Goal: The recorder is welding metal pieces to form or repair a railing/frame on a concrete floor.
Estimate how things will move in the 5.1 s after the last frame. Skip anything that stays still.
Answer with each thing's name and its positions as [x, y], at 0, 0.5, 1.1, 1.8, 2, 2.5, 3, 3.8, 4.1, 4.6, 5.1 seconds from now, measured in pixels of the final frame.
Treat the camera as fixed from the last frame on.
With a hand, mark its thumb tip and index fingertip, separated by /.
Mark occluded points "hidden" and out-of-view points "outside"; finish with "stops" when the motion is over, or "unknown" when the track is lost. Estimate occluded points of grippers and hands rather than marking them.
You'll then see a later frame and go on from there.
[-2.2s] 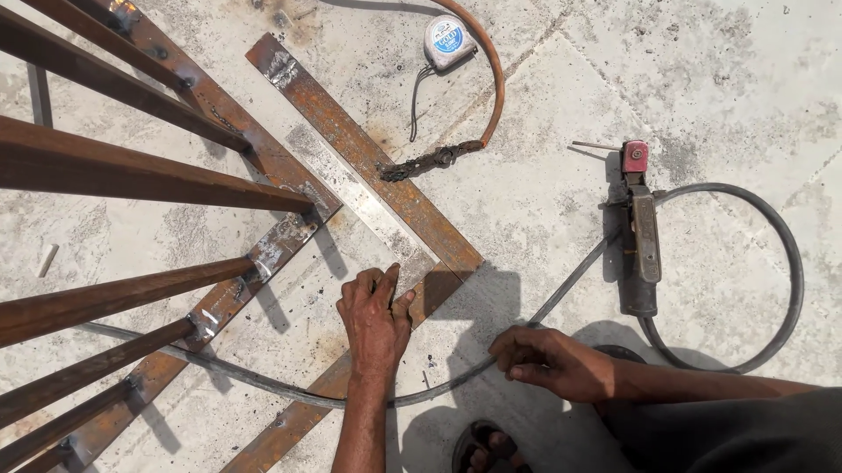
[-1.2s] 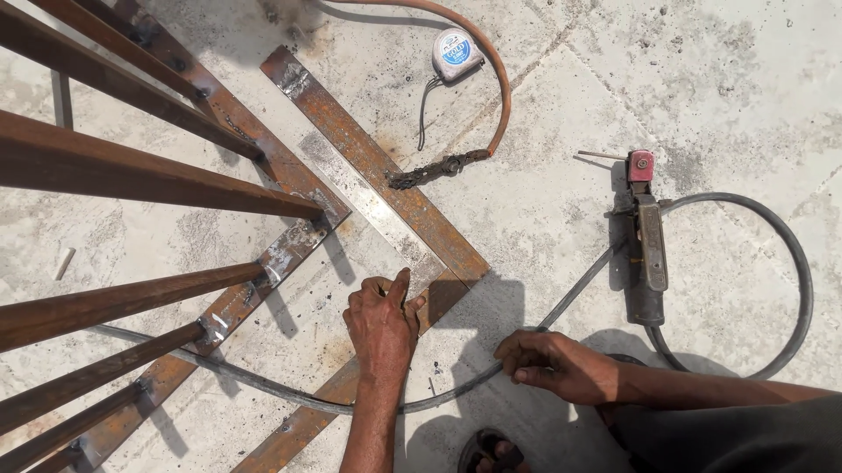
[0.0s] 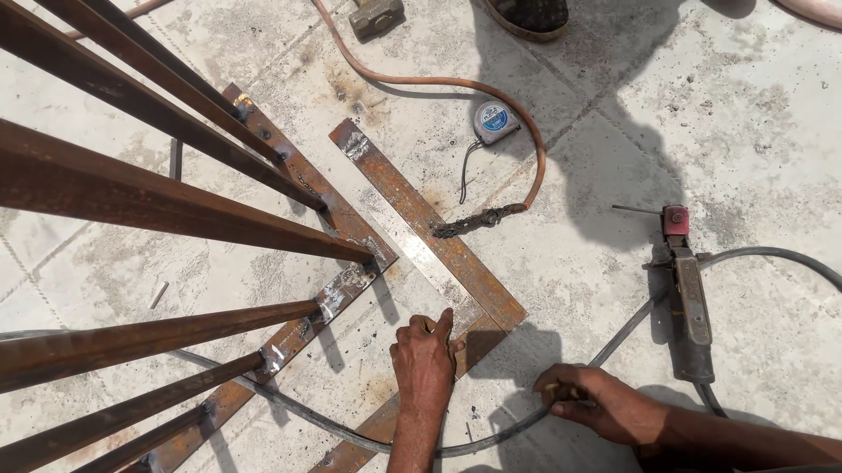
welding electrode holder with red tip: [685, 293] [685, 293] [685, 293] [685, 293] [701, 284] [700, 324] [615, 344] [592, 356] [592, 356] [598, 359] [571, 271]
steel L-shaped try square: [433, 272] [439, 270] [436, 285] [431, 271] [414, 279] stops
left hand: [460, 345]/[447, 314] [465, 348]/[451, 317] [449, 351]/[437, 324] [468, 370]/[462, 270] [461, 365]/[463, 268] stops
right hand: [551, 411]/[536, 394] [556, 420]/[542, 403] [569, 410]/[555, 392] [731, 301]/[764, 267] [727, 292]/[729, 282] [731, 344]/[691, 311] [618, 401]/[625, 330] [602, 419]/[607, 335] [603, 421]/[607, 336] [606, 420]/[606, 333] [576, 331]/[587, 248]

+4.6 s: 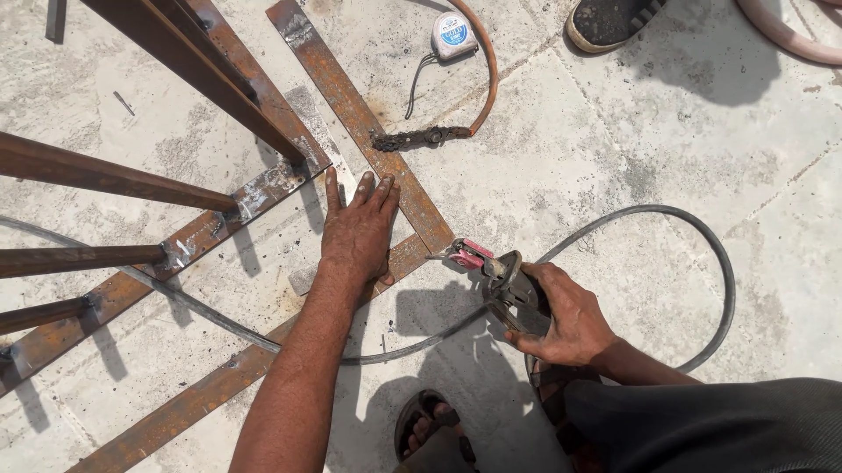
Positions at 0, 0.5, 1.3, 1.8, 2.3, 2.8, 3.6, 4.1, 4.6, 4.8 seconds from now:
welding electrode holder with red tip: [509, 288] [499, 203] [484, 165] [508, 270] [508, 283] [507, 283] [511, 283] [508, 282] [516, 271] [499, 260]
right hand: [510, 337]/[521, 262] [497, 255]/[518, 179] [478, 222]/[498, 151] [507, 318]/[521, 244] [510, 331]/[522, 262] [509, 332]/[520, 259] [509, 330]/[523, 259] [509, 332]/[521, 261] [508, 321]/[530, 249] [495, 308]/[515, 238]

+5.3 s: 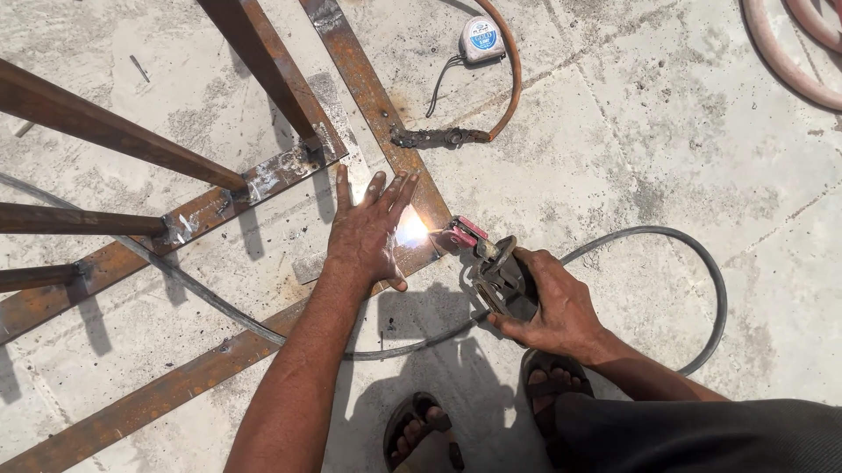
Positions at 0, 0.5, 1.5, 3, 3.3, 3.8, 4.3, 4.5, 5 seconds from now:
welding electrode holder with red tip: [499, 272] [498, 272] [505, 273] [498, 277] [498, 276] [496, 277] [522, 271] [557, 260] [565, 261]
steel L-shaped try square: [359, 184] [359, 184] [359, 184] [359, 184] [359, 184] [359, 184] [359, 184] [359, 184] [388, 200]
left hand: [397, 299]/[412, 179] [398, 299]/[412, 177] [498, 371]/[472, 320] [514, 376]/[480, 307] [516, 377]/[479, 307] [517, 377]/[479, 308] [513, 374]/[482, 304] [418, 300]/[406, 272] [368, 257]/[354, 229]
right hand: [494, 322]/[514, 254] [494, 323]/[514, 252] [495, 323]/[522, 250] [488, 325]/[514, 254] [489, 325]/[513, 252] [489, 325]/[513, 252] [508, 315]/[538, 248] [540, 301]/[568, 243] [552, 298]/[580, 243]

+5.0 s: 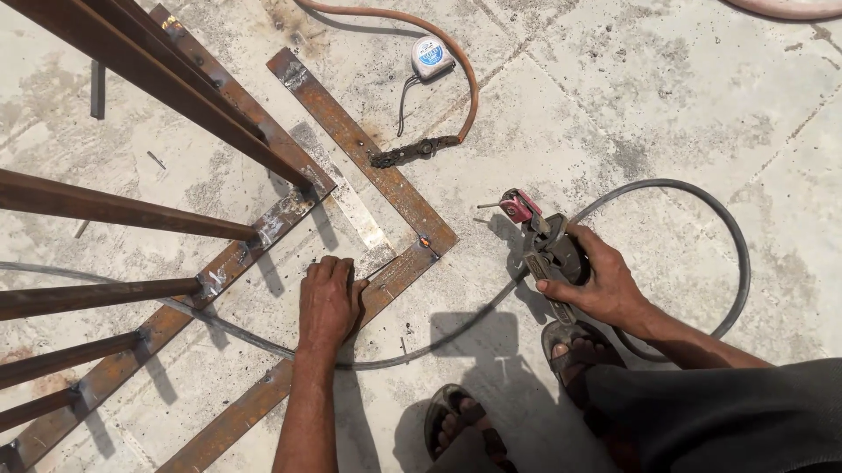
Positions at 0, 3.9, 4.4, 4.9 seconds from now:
welding electrode holder with red tip: [547, 251] [484, 268] [485, 267] [493, 263]
steel L-shaped try square: [368, 231] outside stops
right hand: [541, 289]/[561, 231] [486, 307]/[491, 243] [488, 307]/[492, 244] [491, 305]/[499, 241]

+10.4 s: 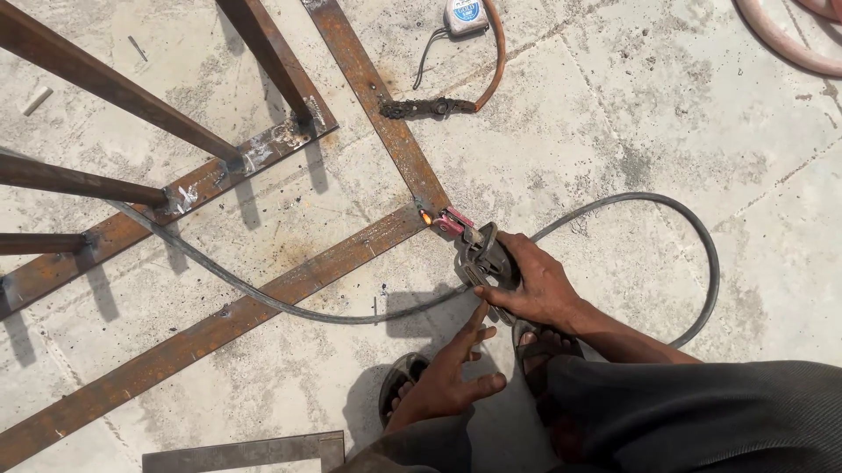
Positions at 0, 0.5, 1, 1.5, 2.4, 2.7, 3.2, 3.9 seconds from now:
welding electrode holder with red tip: [484, 255] [482, 256] [490, 253] [482, 255] [477, 256] [476, 256] [564, 228] [614, 168]
left hand: [502, 374]/[482, 302] [501, 377]/[481, 304] [502, 381]/[482, 300] [503, 379]/[481, 302] [500, 377]/[478, 302] [500, 374]/[478, 302] [521, 399]/[527, 347] [524, 392]/[526, 369]
right hand: [478, 294]/[497, 234] [476, 293]/[495, 235] [480, 293]/[499, 232] [476, 294]/[494, 233] [471, 293]/[492, 233] [472, 292]/[492, 234] [564, 249]/[570, 214] [588, 187]/[633, 161]

